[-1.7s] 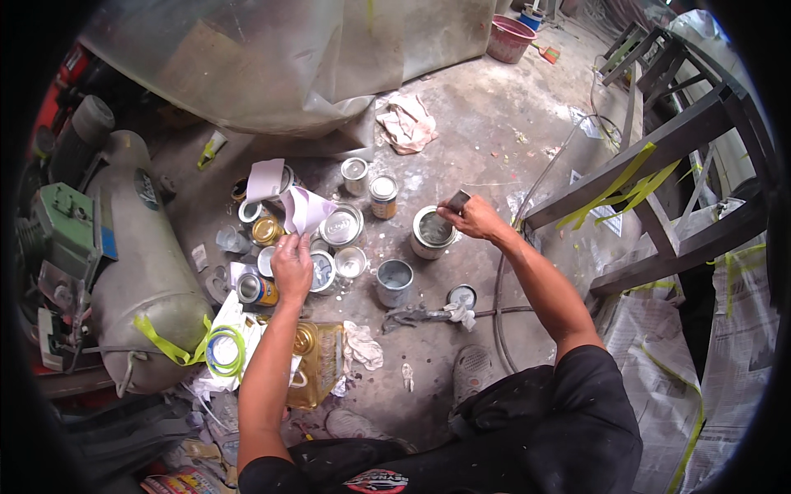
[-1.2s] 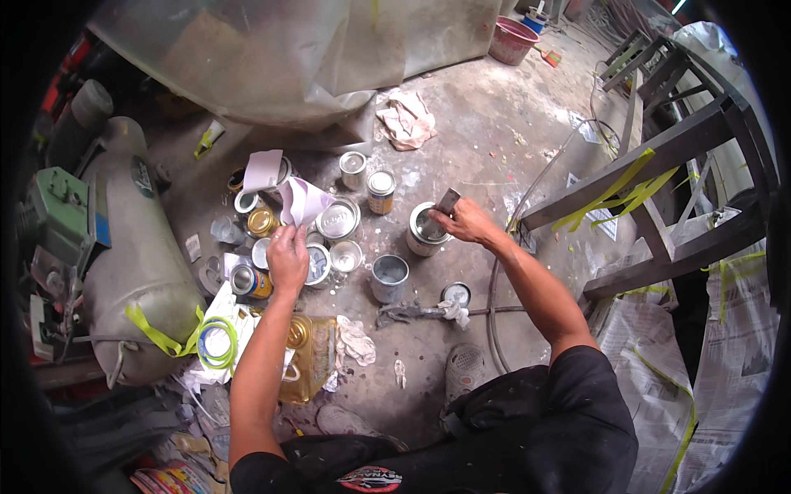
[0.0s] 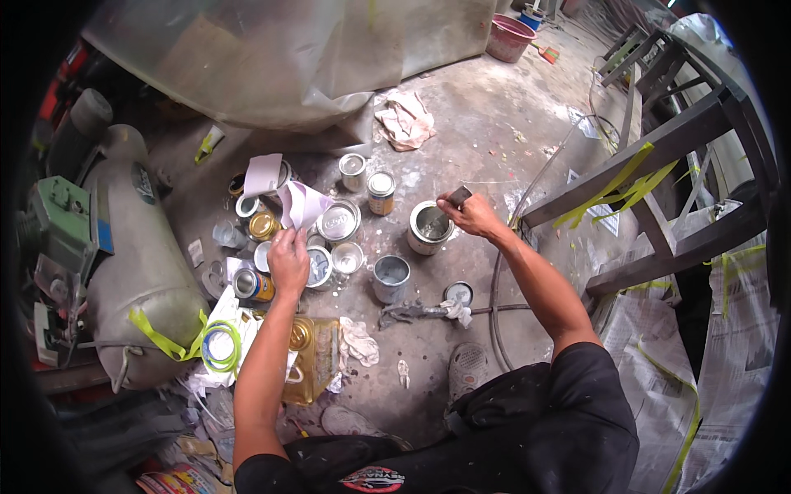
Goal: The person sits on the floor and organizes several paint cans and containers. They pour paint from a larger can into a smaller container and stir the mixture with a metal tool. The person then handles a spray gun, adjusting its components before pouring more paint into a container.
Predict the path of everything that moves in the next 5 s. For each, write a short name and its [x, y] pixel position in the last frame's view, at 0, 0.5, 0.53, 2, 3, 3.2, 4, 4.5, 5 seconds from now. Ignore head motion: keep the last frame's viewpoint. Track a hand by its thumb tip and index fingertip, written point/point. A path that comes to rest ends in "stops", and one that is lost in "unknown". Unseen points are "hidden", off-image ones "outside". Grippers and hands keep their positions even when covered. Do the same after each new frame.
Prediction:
flat metal stirring stick: [450, 205] [455, 200] [452, 203] [441, 194] [438, 197] [444, 201] [447, 203] [449, 202] [434, 208]
right hand: [440, 203]/[445, 206] [444, 203]/[451, 205] [443, 202]/[450, 203] [436, 199]/[447, 202] [433, 201]/[444, 203] [436, 207]/[447, 208] [437, 205]/[444, 208] [437, 203]/[439, 202] [423, 214]/[424, 214]

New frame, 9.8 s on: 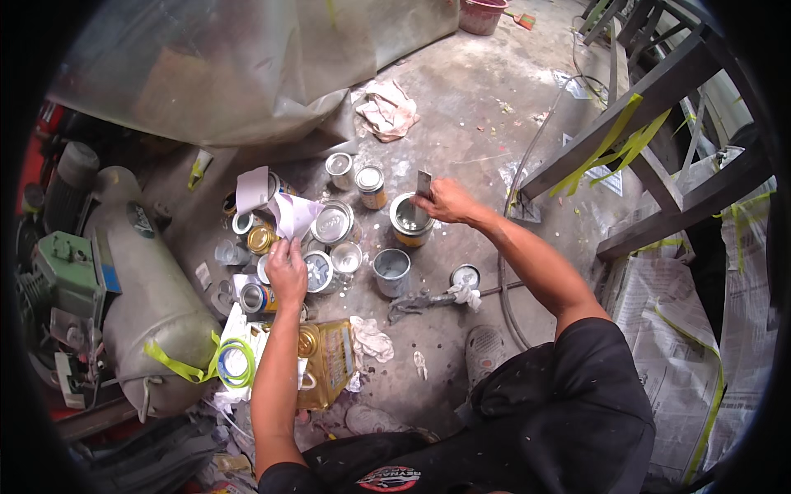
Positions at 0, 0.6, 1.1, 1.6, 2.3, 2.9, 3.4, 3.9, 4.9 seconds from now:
pale pink paper cone strainer: [294, 216] [293, 216] [294, 216] [295, 217] [284, 231] [329, 224] [329, 220] stops
left hand: [294, 240]/[291, 249] [294, 241]/[290, 251] [294, 240]/[291, 249] [291, 241]/[290, 251] [275, 242]/[276, 240] [321, 253]/[327, 239] [313, 255]/[323, 238] stops

